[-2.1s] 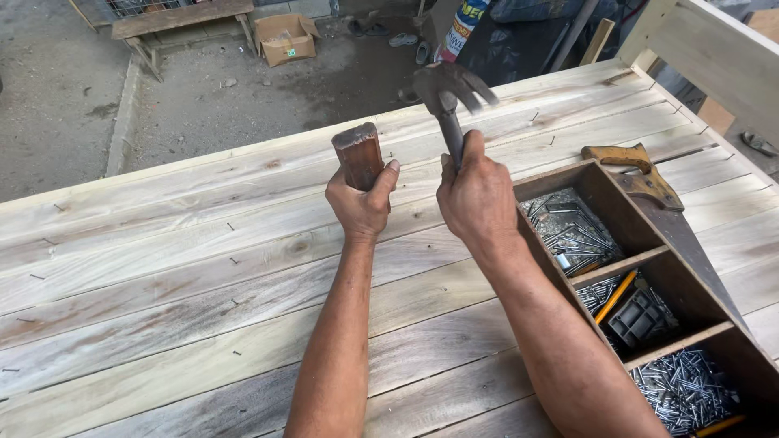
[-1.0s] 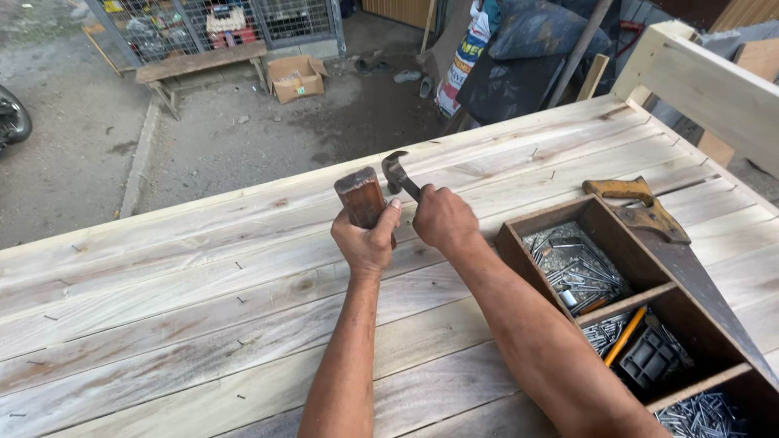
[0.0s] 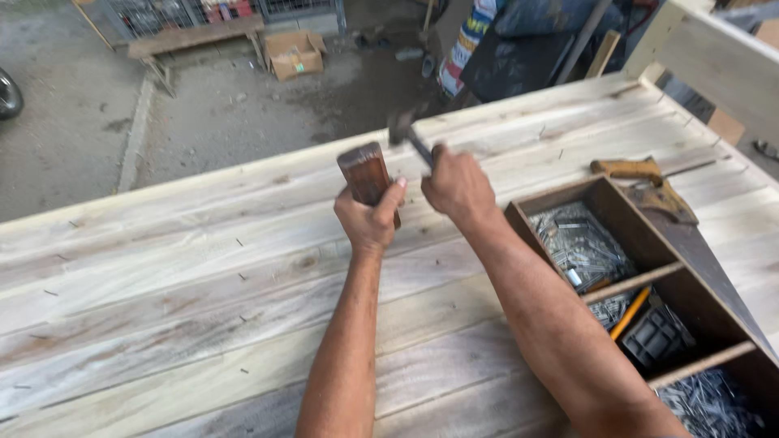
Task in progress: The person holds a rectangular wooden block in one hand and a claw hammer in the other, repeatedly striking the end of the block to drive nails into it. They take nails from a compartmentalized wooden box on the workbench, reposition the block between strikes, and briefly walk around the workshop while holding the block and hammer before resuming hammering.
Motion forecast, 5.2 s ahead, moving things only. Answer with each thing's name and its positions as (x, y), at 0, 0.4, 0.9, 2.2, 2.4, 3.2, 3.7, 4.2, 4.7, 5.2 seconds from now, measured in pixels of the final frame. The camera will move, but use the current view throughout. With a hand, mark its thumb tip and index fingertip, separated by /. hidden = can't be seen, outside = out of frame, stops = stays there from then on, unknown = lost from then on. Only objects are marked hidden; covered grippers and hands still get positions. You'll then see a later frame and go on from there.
dark brown wooden block: (368, 178) (375, 184) outside outside outside outside outside outside outside outside
claw hammer: (417, 144) (416, 185) outside outside outside outside outside outside outside outside
left hand: (401, 177)/(395, 182) (409, 183)/(398, 182) outside outside outside outside outside outside outside outside
right hand: (425, 169)/(435, 158) (424, 197)/(431, 191) outside outside outside outside outside outside outside outside

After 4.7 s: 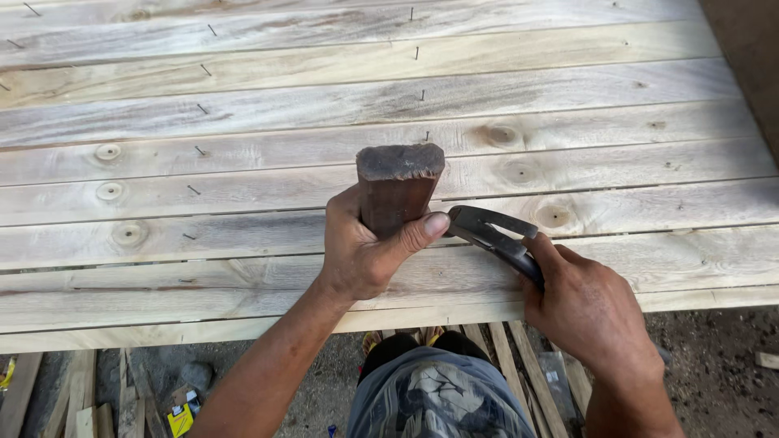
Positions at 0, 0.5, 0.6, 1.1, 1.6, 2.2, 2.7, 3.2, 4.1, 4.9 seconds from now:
dark brown wooden block: (398, 191) (397, 186) (381, 188) (383, 199) (344, 139) (389, 111) (395, 120) (391, 119) (385, 109) (380, 105)
claw hammer: (511, 248) (503, 238) (504, 237) (506, 238) (535, 221) (514, 225) (515, 227) (518, 229) (527, 230) (531, 218)
left hand: (439, 225)/(422, 221) (446, 220)/(432, 206) (448, 220)/(423, 205) (451, 210)/(426, 230) (426, 152)/(406, 156) (443, 129)/(425, 128) (451, 132)/(433, 126) (450, 135)/(434, 126) (441, 132)/(426, 146) (436, 125)/(421, 144)
right hand: (536, 279)/(535, 239) (519, 267)/(531, 253) (512, 263)/(529, 252) (514, 259)/(528, 258) (541, 239)/(549, 232) (520, 241)/(519, 218) (523, 247)/(530, 219) (523, 252)/(531, 218) (522, 236)/(529, 216) (530, 234)/(536, 212)

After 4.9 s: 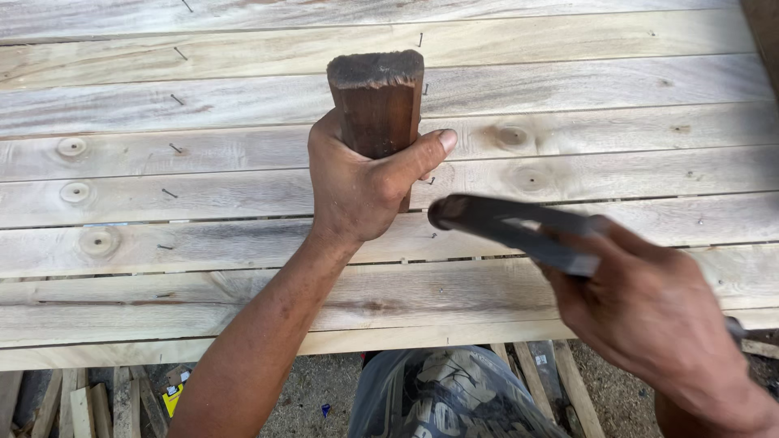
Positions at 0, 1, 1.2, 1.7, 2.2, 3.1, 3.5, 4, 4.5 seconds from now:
dark brown wooden block: (377, 112) (317, 144) (345, 103) (412, 63) (420, 70) (408, 77) (400, 61) (400, 61) (399, 39)
claw hammer: (543, 241) (520, 220) (521, 217) (553, 162) (573, 160) outside (658, 10) (634, 6) (654, 146)
left hand: (442, 138)/(424, 157) (401, 142)/(378, 130) (423, 113)/(402, 124) (458, 82)/(444, 61) (463, 89)/(452, 65) (453, 97)/(438, 78) (449, 89)/(429, 74) (450, 89)/(430, 80) (452, 79)/(422, 94)
right hand: (542, 260)/(549, 233) (551, 249)/(546, 212) (556, 247)/(559, 234) (547, 199)/(560, 178) (565, 191)/(565, 162) (575, 39)/(597, 38) (584, 70)/(603, 48) (589, 77)/(603, 84) (616, 184)/(604, 156)

